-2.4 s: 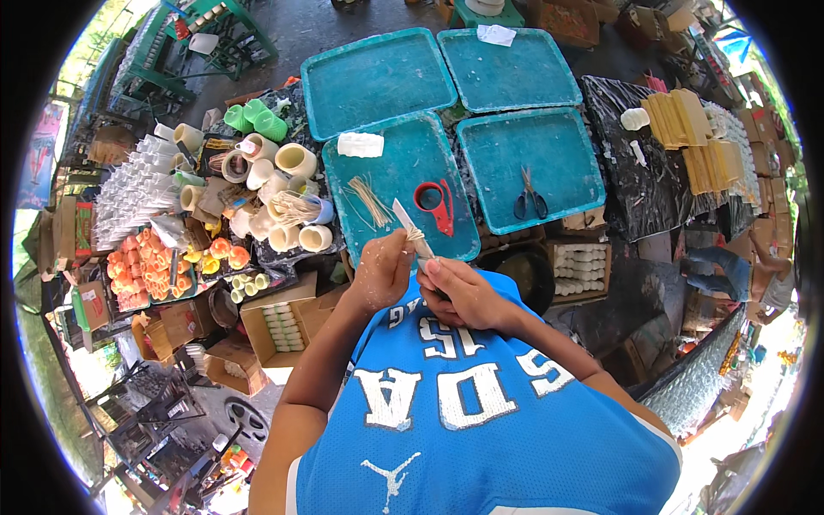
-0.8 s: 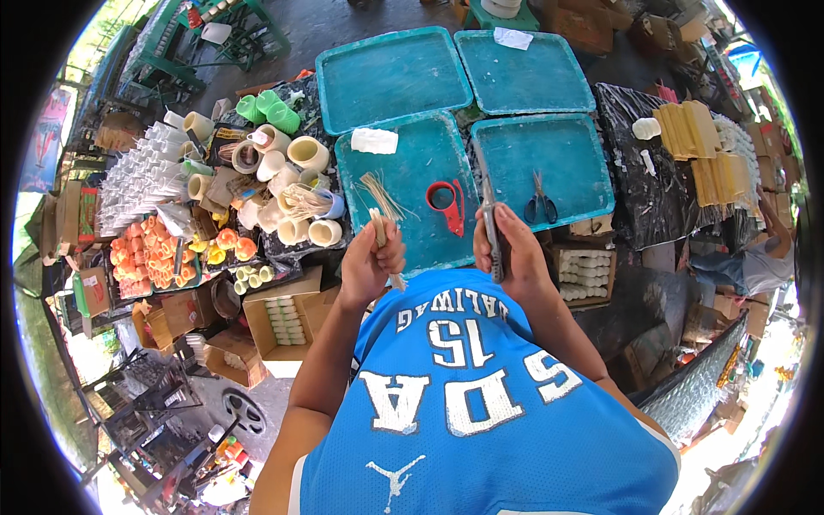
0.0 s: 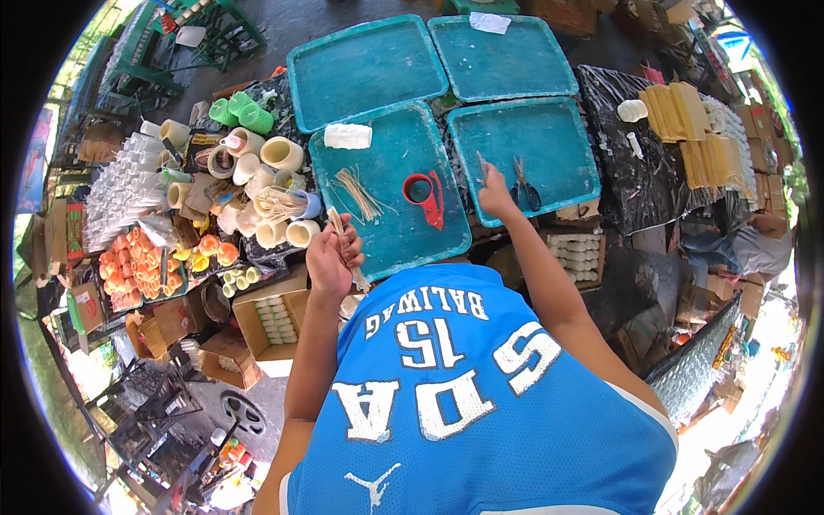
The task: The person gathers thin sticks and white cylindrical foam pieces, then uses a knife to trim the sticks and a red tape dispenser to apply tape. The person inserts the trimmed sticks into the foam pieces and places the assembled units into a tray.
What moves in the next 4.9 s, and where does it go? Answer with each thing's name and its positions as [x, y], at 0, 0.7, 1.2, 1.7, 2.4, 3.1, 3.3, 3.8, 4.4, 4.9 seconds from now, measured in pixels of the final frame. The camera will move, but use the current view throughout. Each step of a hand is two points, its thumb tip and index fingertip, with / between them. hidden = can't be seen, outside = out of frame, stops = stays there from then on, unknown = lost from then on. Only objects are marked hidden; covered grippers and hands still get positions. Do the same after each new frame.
bundle of thin sticks: [346, 247] [356, 255] [359, 255] [361, 254] [363, 244] [365, 259] [360, 274] [349, 265] [346, 256] [268, 203]
left hand: [331, 223]/[343, 219] [349, 226]/[362, 238] [355, 231]/[367, 234] [359, 231]/[372, 234] [363, 232]/[376, 240] [369, 249]/[381, 261] [354, 263]/[371, 277] [335, 276]/[338, 279] [329, 261]/[330, 262] [286, 215]/[285, 215]
right hand: [482, 189]/[485, 161] [359, 228]/[349, 215] [364, 231]/[365, 224] [364, 228]/[367, 221] [367, 230]/[369, 224] [369, 257]/[360, 249] [367, 266]/[363, 262] [365, 250]/[365, 246] [370, 246]/[371, 246] [392, 242]/[392, 239]

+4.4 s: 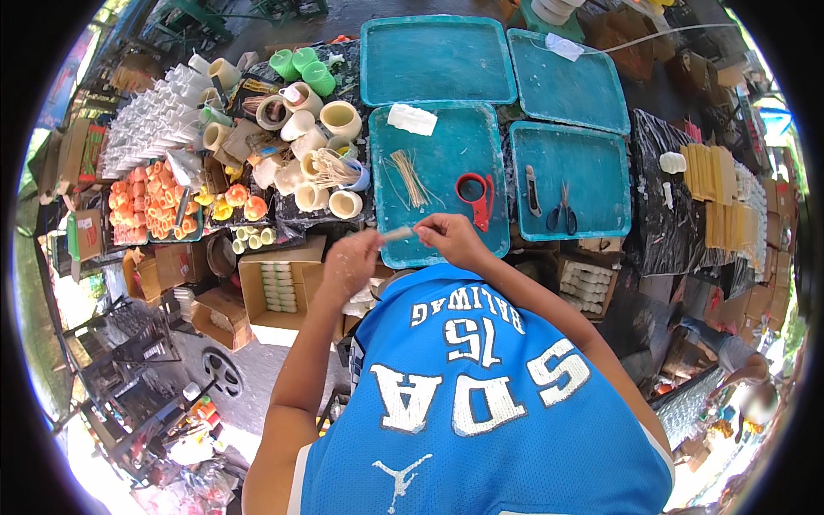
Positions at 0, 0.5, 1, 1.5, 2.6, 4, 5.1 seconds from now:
bundle of thin sticks: [393, 236] [316, 164] [325, 167] hidden hidden hidden hidden
bundle of thin sticks: [409, 179] [409, 179] [409, 179] [400, 174] [404, 177] [413, 169] [397, 242]
left hand: [375, 237]/[374, 238] [332, 181]/[330, 180] [343, 185]/[343, 177] [347, 206]/[348, 187] [399, 166]/[410, 173] [408, 163]/[422, 174] [383, 242]/[384, 249]
right hand: [420, 231]/[419, 232] [443, 233]/[441, 230] [422, 220]/[433, 213] [391, 193]/[413, 181] [420, 197]/[416, 199] [448, 205]/[454, 195] [421, 245]/[431, 236]

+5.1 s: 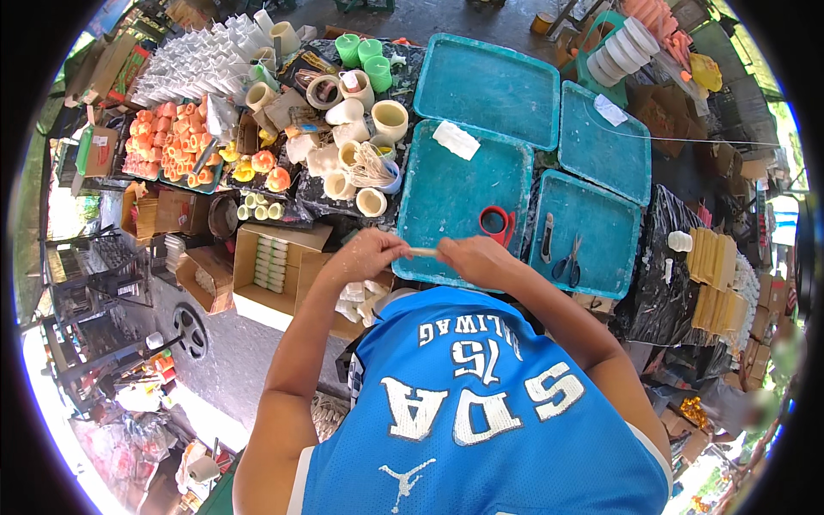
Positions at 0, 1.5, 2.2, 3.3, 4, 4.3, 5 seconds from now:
bundle of thin sticks: [422, 252] [355, 158] hidden hidden hidden hidden hidden
white ribbed foam cylinder: [456, 140] [456, 140] [456, 140] [421, 244] [372, 274] [374, 262] [419, 276]
single thin stick: hidden hidden hidden hidden hidden [387, 162] [469, 272]
left hand: [404, 249]/[402, 255] [351, 167]/[336, 164] [374, 405]/[370, 404] [427, 266]/[403, 235] [364, 262]/[367, 252] [396, 260]/[371, 241] [446, 280]/[445, 255]
right hand: [440, 261]/[450, 256] [513, 264]/[514, 255] [463, 170]/[471, 147] [418, 206]/[432, 214] [368, 164]/[375, 162] [387, 151]/[390, 149] [480, 284]/[479, 274]

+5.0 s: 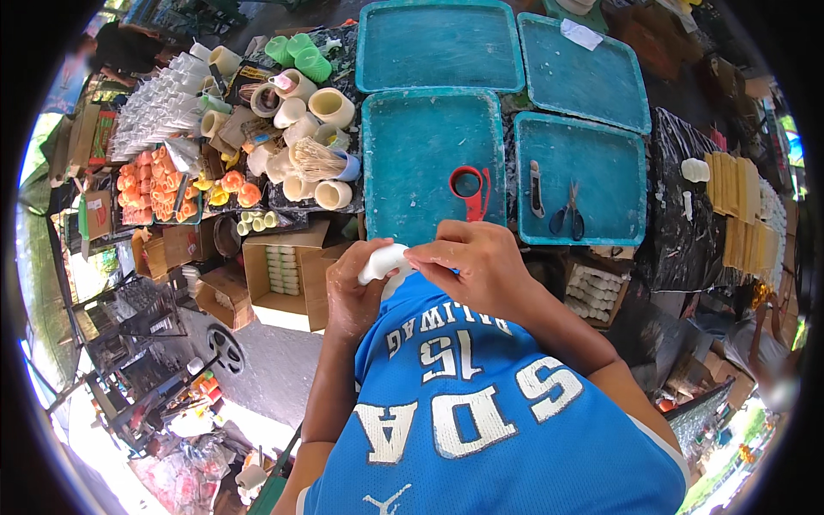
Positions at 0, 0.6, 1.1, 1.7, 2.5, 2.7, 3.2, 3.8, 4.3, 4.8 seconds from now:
white ribbed foam cylinder: [384, 263] [402, 268] [407, 264] [408, 252] [376, 244] [378, 242] [373, 213] [382, 214] [545, 189] [635, 208]
single thin stick: [404, 257] [417, 258] [428, 259] [428, 235] hidden hidden hidden hidden hidden hidden
left hand: [397, 266]/[387, 239] [423, 285]/[409, 241] [432, 287]/[413, 234] [426, 260]/[404, 217] [356, 232]/[380, 217] [352, 227]/[375, 209] [324, 207]/[328, 195] [339, 195]/[361, 184] [462, 184]/[465, 176] [364, 199]/[377, 193]
right hand: [422, 268]/[414, 258] [431, 282]/[442, 273] [448, 262]/[455, 258] [447, 232]/[447, 219] [391, 248]/[391, 245] [388, 246]/[385, 240] [425, 249]/[425, 241] [435, 224]/[428, 206] [528, 190]/[550, 177] [627, 205]/[644, 203]

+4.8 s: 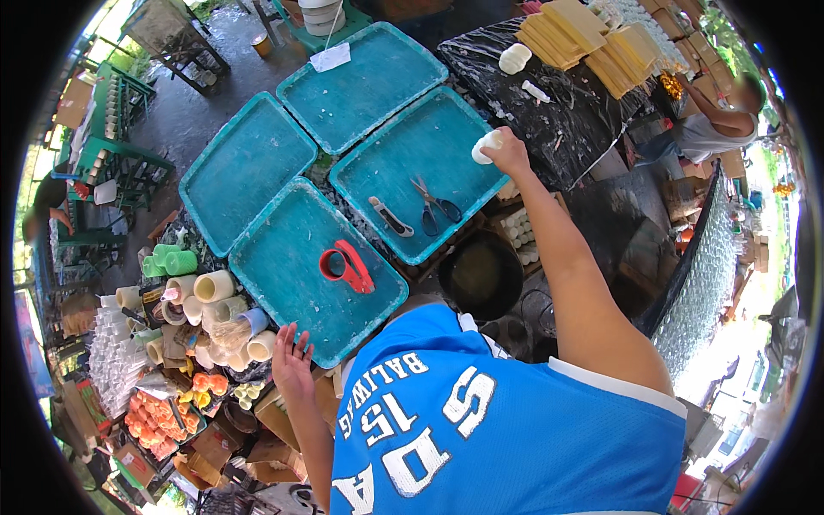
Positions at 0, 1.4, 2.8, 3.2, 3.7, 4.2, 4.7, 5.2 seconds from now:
white ribbed foam cylinder: [487, 147] [442, 93] stops
bunch of white foam cylinders: hidden hidden [383, 360] [394, 357] [383, 378] [386, 369] [403, 356] [398, 365]
bunch of white foam cylinders: hidden hidden [348, 372] [359, 376] [364, 373] [358, 383] [353, 378] [367, 372]
left hand: [275, 340]/[283, 326] [307, 368]/[313, 357] [371, 364]/[389, 381] [387, 365]/[394, 375] [372, 393]/[368, 398] [371, 383]/[367, 385] [392, 369]/[387, 367] [395, 380]/[390, 383]
right hand: [482, 149]/[496, 131] [368, 182]/[372, 151] [358, 366]/[336, 365] [357, 371]/[358, 370] [367, 365]/[367, 366] [354, 369]/[345, 389] [350, 368]/[350, 375] [364, 360]/[363, 364]

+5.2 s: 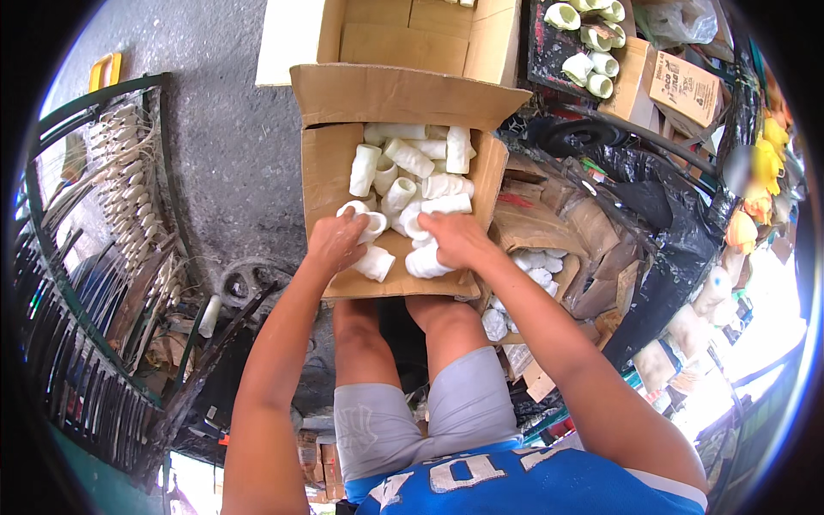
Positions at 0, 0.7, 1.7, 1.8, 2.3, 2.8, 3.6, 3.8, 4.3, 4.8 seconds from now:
bunch of white foam cylinders: [364, 238] [325, 296] [574, 419] [594, 405] [616, 357] [610, 360] [601, 366] stops
bunch of white foam cylinders: [425, 245] [381, 211] [595, 460] [594, 457] [603, 382] [611, 397] stops
red tape dispenser: [569, 423] [569, 423] [569, 423] [569, 423] [569, 423] [565, 426] [542, 427] [546, 435] [563, 445] [547, 458]
left hand: [358, 243]/[354, 226] [314, 299]/[295, 296] [586, 438]/[618, 401] [604, 422]/[622, 395] [611, 373]/[628, 351] [606, 375]/[625, 351] [693, 324]/[693, 316] [718, 275]/[716, 268] [672, 404]/[674, 401] [736, 242]/[748, 228]
right hand: [437, 240]/[428, 224] [379, 202]/[384, 166] [573, 472]/[607, 444] [578, 463]/[602, 449] [579, 395]/[601, 387] [565, 415]/[576, 409] [536, 421]/[554, 408] [540, 435]/[551, 415] [570, 441]/[565, 422] [554, 453]/[548, 440]

